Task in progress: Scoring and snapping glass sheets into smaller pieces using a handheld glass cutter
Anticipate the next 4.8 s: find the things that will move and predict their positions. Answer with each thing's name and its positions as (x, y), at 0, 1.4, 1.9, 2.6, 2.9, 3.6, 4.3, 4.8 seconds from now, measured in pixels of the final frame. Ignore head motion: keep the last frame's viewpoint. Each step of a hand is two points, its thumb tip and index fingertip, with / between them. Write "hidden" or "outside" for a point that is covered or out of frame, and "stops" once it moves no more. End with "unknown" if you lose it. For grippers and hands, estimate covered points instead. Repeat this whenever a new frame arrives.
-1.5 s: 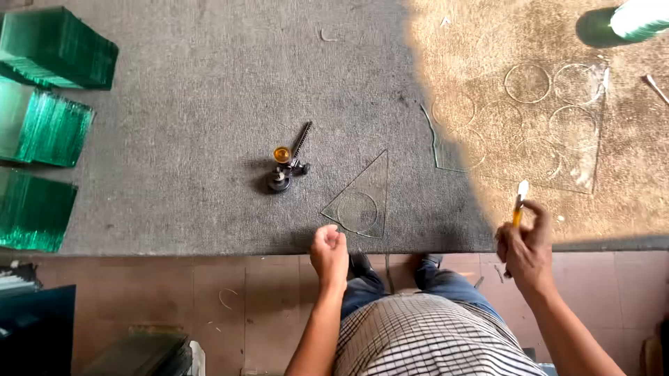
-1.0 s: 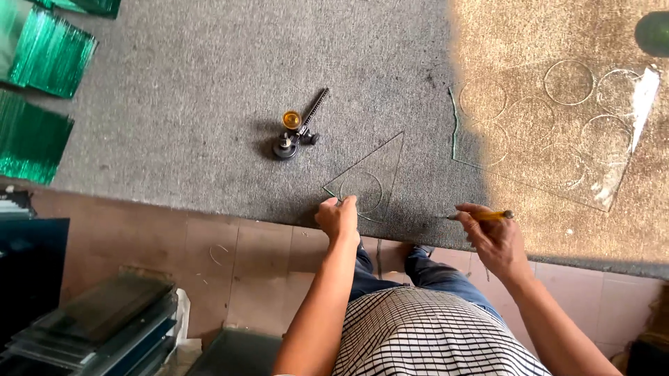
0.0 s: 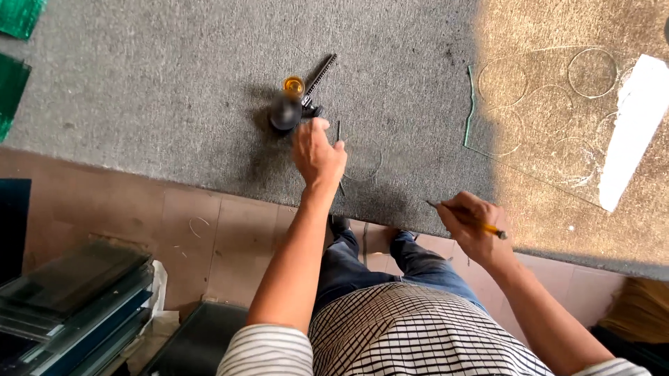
yellow-handled glass cutter: (470, 220) (410, 181) (422, 208) (484, 258) (496, 318) (517, 352) (535, 375) outside
small clear glass piece cut to a disc: (366, 165) (368, 161) (368, 161) (376, 181) (381, 190) (445, 292) (479, 315) (450, 294)
left hand: (335, 142)/(327, 128) (343, 156)/(316, 150) (342, 159)/(317, 150) (368, 165)/(351, 153) (366, 180)/(369, 178) (447, 293)/(439, 286) (479, 304)/(470, 296) (448, 293)/(443, 285)
right hand: (442, 211)/(443, 209) (391, 171)/(397, 173) (403, 197)/(409, 203) (478, 264)/(502, 230) (490, 313)/(479, 309) (539, 362)/(521, 344) outside/(537, 366) (526, 352)/(510, 355)

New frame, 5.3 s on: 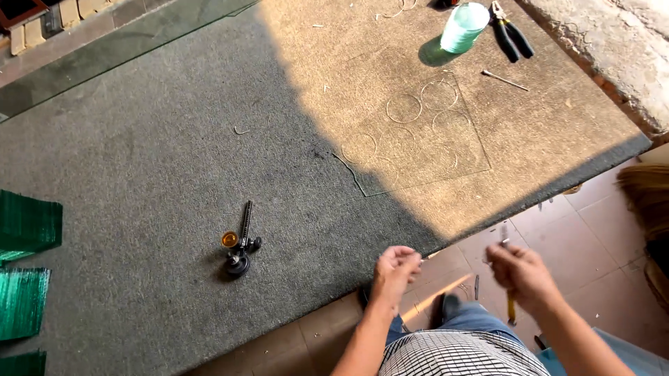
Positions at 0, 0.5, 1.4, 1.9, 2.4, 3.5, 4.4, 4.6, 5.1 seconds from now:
yellow-handled glass cutter: (509, 280) (576, 182) (488, 170) (475, 217) (439, 178) (378, 180) (326, 205) stops
small clear glass piece cut to a disc: (483, 247) (532, 160) (532, 148) stops
large glass sheet with scored circles: (416, 138) (416, 138) (410, 148) (387, 190) (369, 187) (359, 184) stops
left hand: (417, 256)/(414, 253) (342, 181)/(338, 178) (354, 166)/(339, 165) (331, 238)/(322, 239) (330, 239)/(311, 247) (275, 290)/(285, 318) (270, 290)/(282, 324) stops
right hand: (491, 251)/(489, 258) (551, 159)/(559, 162) (471, 175)/(486, 179) (446, 203)/(454, 211) (425, 172)/(424, 153) (359, 197)/(365, 200) (315, 214)/(317, 209) (314, 214)/(317, 211) (316, 214)/(322, 212)

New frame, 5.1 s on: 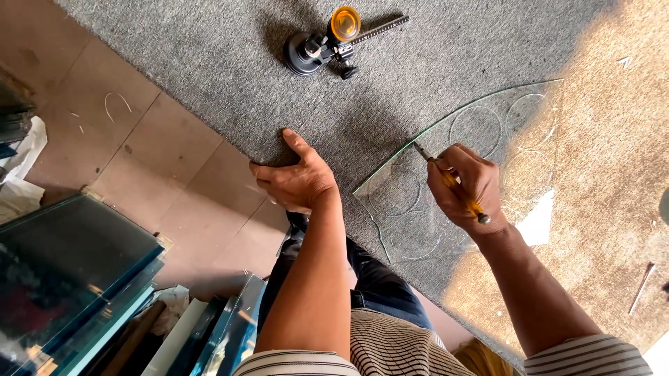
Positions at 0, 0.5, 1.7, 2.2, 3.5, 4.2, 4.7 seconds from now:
yellow-handled glass cutter: (452, 182) (454, 203) (497, 275) (493, 281) (550, 209) (466, 290) (400, 357)
large glass sheet with scored circles: (467, 178) (467, 178) (467, 178) (467, 178) (443, 154) (427, 178) (395, 177)
left hand: (288, 132)/(252, 165) (288, 133)/(251, 166) (287, 137)/(253, 163) (290, 133)/(256, 164) (379, 272)/(366, 265) (361, 236)/(345, 235) (312, 236)/(307, 237)
right hand: (434, 162)/(443, 173) (438, 184)/(448, 197) (471, 255)/(478, 264) (466, 264)/(476, 273) (528, 212)/(547, 215) (446, 296)/(461, 286) (396, 370)/(400, 350)

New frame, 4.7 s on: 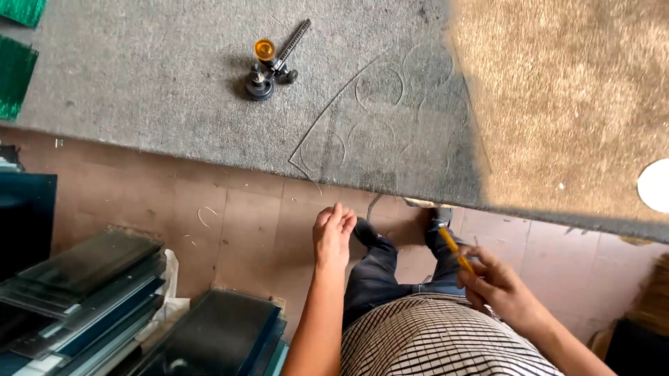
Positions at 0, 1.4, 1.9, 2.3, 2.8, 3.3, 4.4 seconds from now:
yellow-handled glass cutter: (462, 261) (412, 215) (421, 219) (422, 225) (409, 216) (399, 216) (434, 220)
large glass sheet with scored circles: (392, 131) (395, 145) (401, 143) (418, 152) (433, 164) (438, 166) (442, 157)
left hand: (338, 202)/(337, 207) (345, 206)/(349, 206) (334, 203)/(336, 199) (363, 224)/(361, 226) (367, 242)/(367, 240) (370, 245)/(371, 243) (366, 226)/(369, 223)
right hand: (465, 275)/(458, 255) (433, 210)/(414, 209) (441, 216)/(430, 217) (445, 223)/(431, 224) (430, 213)/(415, 216) (420, 211)/(403, 211) (458, 220)/(448, 217)

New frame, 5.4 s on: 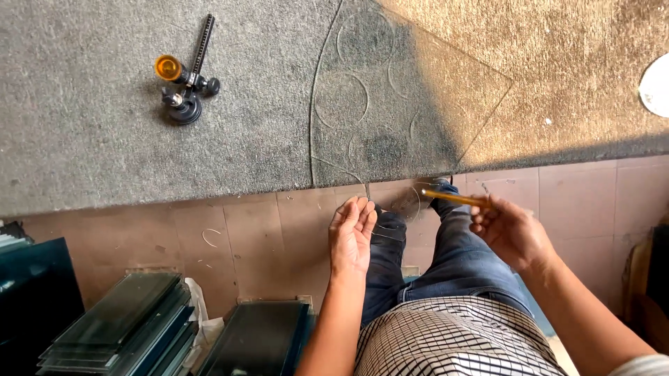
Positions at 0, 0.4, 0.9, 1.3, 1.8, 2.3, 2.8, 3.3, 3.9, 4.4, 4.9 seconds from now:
yellow-handled glass cutter: (464, 201) (534, 226) (590, 179) (626, 132) (642, 107) (575, 155) (556, 156) (550, 154) (544, 158) (546, 154) (548, 165)
large glass sheet with scored circles: (397, 110) (396, 99) (417, 78) (431, 62) (455, 47) (454, 53) stops
left hand: (354, 203)/(355, 199) (352, 198)/(360, 200) (396, 180)/(402, 183) (401, 182)/(401, 185) (459, 160)/(463, 191) (460, 161)/(468, 179) (459, 162)/(467, 176) (458, 161)/(461, 172) (458, 162)/(461, 176) stops
right hand: (492, 198)/(475, 196) (538, 204)/(520, 203) (567, 199)/(539, 168) (579, 134)/(563, 138) (612, 103)/(617, 102) (530, 158)/(533, 155) (521, 164)/(525, 152) (525, 151)/(530, 150) (520, 150)/(531, 154) (518, 147)/(530, 154) (524, 157)/(537, 165)

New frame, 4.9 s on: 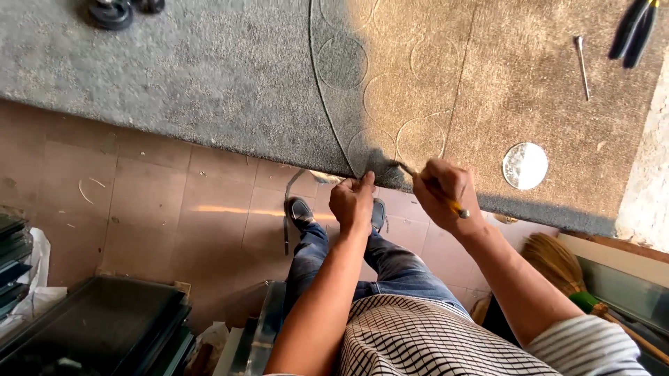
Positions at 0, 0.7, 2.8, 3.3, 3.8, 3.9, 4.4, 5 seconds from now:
yellow-handled glass cutter: (434, 189) (460, 248) hidden hidden (398, 170) (393, 180) (268, 74) (256, 70)
glass offcut with scored circle: hidden (350, 173) hidden hidden outside (128, 90) (177, 146) (169, 149)
glass offcut with scored circle: hidden (412, 177) hidden hidden outside outside (227, 104) (241, 101)
left hand: (373, 175)/(372, 189) (359, 190)/(355, 187) unknown
right hand: (420, 178)/(426, 187) (445, 251)/(435, 263) unknown

